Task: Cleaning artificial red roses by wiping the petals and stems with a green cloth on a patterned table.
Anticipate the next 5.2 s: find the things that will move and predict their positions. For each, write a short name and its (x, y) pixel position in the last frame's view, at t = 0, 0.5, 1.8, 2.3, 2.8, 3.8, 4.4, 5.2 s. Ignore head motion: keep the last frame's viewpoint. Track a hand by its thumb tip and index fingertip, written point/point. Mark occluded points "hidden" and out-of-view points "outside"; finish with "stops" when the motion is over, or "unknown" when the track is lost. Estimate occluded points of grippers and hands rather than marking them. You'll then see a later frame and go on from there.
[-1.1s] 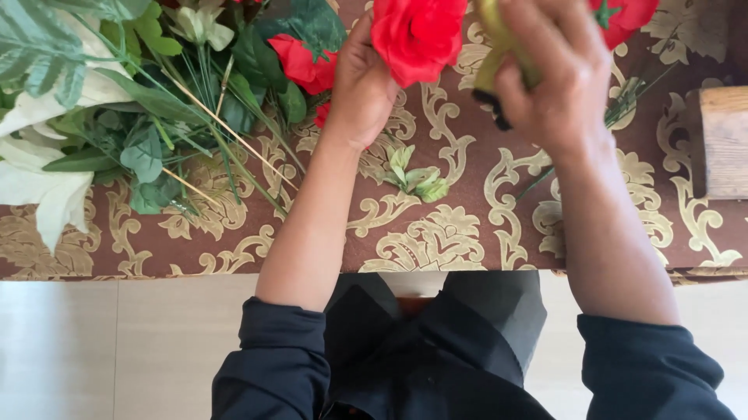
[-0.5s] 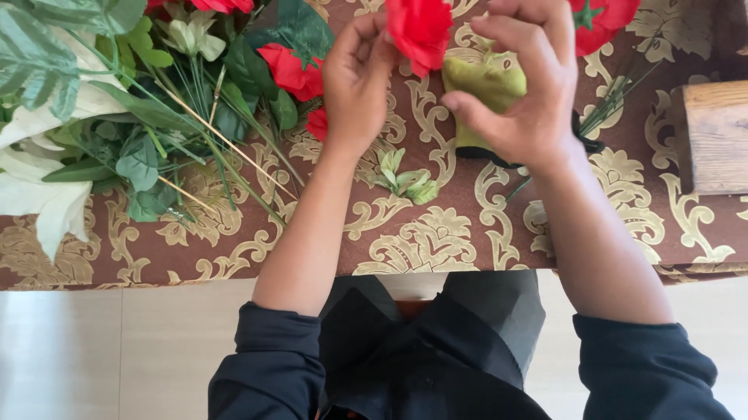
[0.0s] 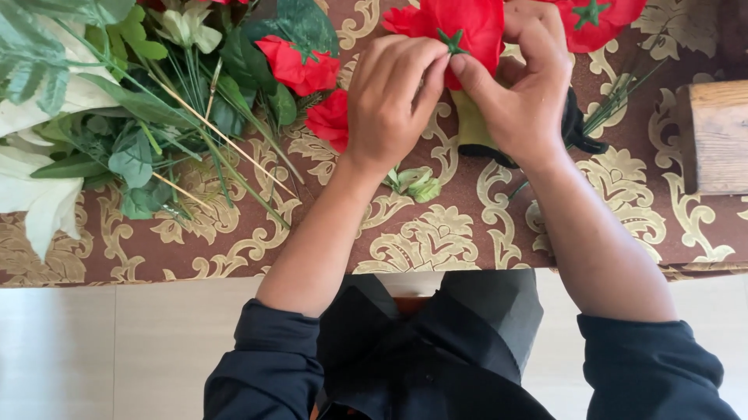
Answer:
large red artificial rose head: (465, 33) (474, 38) outside hidden hidden hidden hidden hidden
red artificial rose head: (404, 22) (404, 22) (404, 22) (404, 22) (404, 22) (483, 27) (475, 24) (466, 25)
left hand: (444, 56)/(444, 49) (452, 65)/(453, 52) outside unknown
right hand: (455, 51)/(478, 27) (468, 54)/(500, 87) (421, 116)/(433, 90) (425, 105)/(442, 93) (423, 101)/(439, 94) (499, 40)/(518, 15) (476, 55)/(504, 47) (476, 59)/(477, 36)

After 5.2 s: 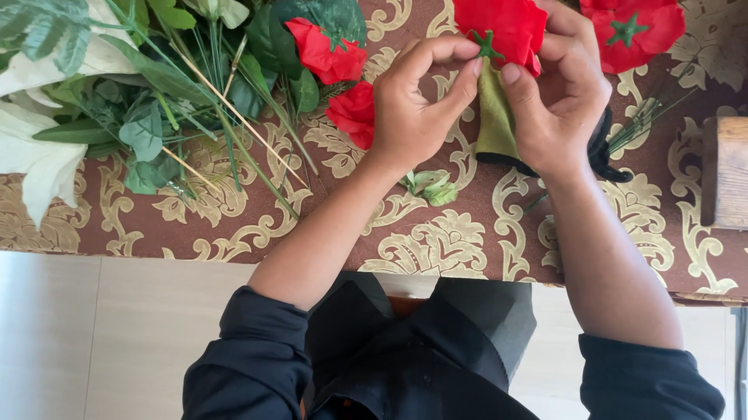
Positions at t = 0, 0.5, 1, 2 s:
red artificial rose head: (500, 29) (495, 38) (458, 21) (469, 30)
green cloth with black trim: (500, 123) (500, 123) (500, 123) (522, 82)
left hand: (475, 65)/(472, 52) (468, 57)/(469, 30) (442, 49)/(443, 44) (470, 57)/(455, 79)
right hand: (513, 65)/(515, 41) (494, 65)/(498, 58) (485, 105)/(533, 52) (527, 66)/(537, 54)

